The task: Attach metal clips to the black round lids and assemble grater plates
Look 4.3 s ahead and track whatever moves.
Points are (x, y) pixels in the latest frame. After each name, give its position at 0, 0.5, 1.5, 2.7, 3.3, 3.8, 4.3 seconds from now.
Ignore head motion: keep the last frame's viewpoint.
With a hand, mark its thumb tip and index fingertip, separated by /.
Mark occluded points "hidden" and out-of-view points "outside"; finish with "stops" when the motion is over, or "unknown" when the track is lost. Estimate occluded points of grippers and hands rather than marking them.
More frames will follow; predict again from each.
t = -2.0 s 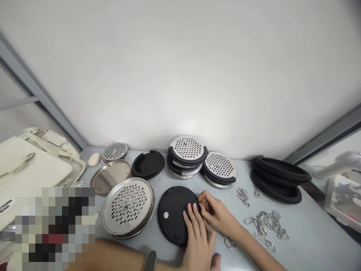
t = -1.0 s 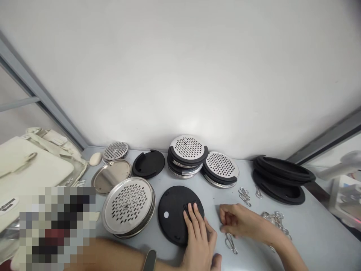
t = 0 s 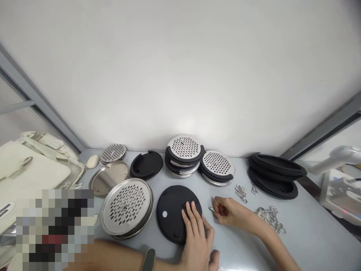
small metal clip: (213, 208) (211, 201) (198, 197) (199, 201) stops
right hand: (219, 217)/(220, 216) (211, 198)/(216, 204) (197, 194)/(203, 206) (198, 202)/(208, 212) (201, 206)/(210, 214) (201, 206)/(206, 214) (199, 203)/(206, 213)

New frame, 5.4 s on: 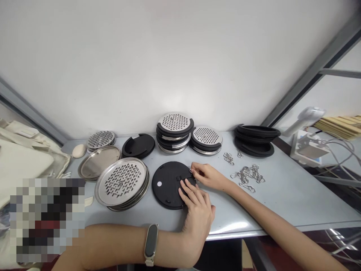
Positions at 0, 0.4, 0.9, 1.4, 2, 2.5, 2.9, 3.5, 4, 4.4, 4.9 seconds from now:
small metal clip: (193, 172) (194, 175) (193, 174) (195, 175) (193, 173) (212, 203) (212, 203) (199, 180) (198, 173) (197, 174) (198, 178)
left hand: (211, 203)/(197, 186) (211, 203)/(197, 186) (211, 203)/(196, 186) (211, 203)/(197, 186) (211, 204)/(197, 189) (211, 203)/(196, 187) (209, 202)/(197, 184) (208, 212)/(198, 191) stops
right hand: (192, 171)/(197, 177) (191, 170)/(199, 177) (191, 171)/(196, 174) (191, 171)/(191, 172) (195, 178)/(193, 173) (194, 176)/(197, 177) (209, 199)/(206, 190) (200, 182)/(204, 181) (197, 173)/(198, 171) (195, 172)/(198, 174) (195, 172)/(196, 175)

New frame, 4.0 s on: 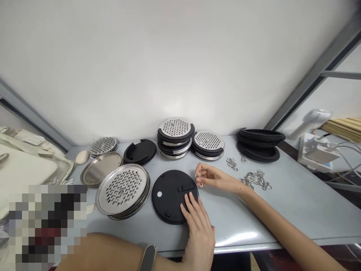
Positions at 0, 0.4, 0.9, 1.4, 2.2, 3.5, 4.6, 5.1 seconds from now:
small metal clip: (199, 179) (199, 181) (199, 185) (199, 190) (197, 189) (196, 188) (198, 192) (198, 188)
right hand: (198, 179)/(199, 178) (197, 179)/(200, 181) (196, 179)/(197, 182) (193, 181)/(195, 180) (194, 182)/(196, 180) (195, 187)/(196, 183) (194, 186)/(196, 187) (196, 180)/(197, 180)

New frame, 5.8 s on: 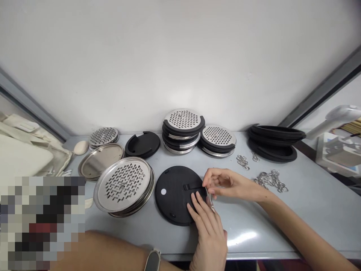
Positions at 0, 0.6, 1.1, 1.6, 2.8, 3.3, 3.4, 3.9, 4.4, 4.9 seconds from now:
small metal clip: (209, 196) (206, 187) (205, 188) (206, 189) (205, 190) (207, 192) (206, 189) (204, 184) (205, 176) (202, 180)
right hand: (210, 190)/(206, 187) (203, 179)/(203, 179) (205, 180)/(205, 178) (202, 179)/(204, 179) (202, 182)/(204, 181) (203, 184)/(204, 181) (203, 184)/(204, 178) (202, 182)/(204, 182) (204, 174)/(207, 178) (200, 178)/(201, 178)

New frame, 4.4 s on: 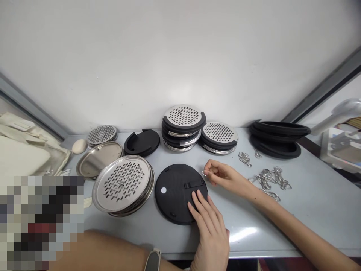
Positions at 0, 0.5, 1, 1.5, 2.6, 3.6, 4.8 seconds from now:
small metal clip: (206, 174) (203, 177) (205, 180) (207, 186) (205, 180) (205, 177) (209, 172)
right hand: (205, 171)/(208, 176) (201, 176)/(201, 176) (203, 177)/(206, 179) (201, 179)/(207, 179) (206, 186)/(206, 181) (207, 176)/(206, 173) (212, 167)/(208, 162)

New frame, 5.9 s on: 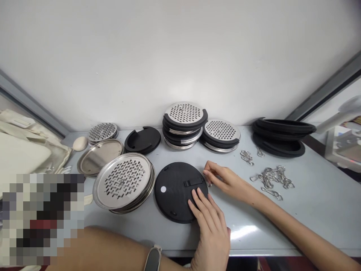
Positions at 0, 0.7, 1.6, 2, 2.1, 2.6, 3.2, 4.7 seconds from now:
right hand: (205, 171)/(209, 179) (204, 171)/(209, 178) (203, 173)/(213, 183) (202, 172)/(212, 183) (202, 173)/(212, 183) (202, 174)/(205, 180) (203, 177)/(205, 178) (207, 179)/(205, 173)

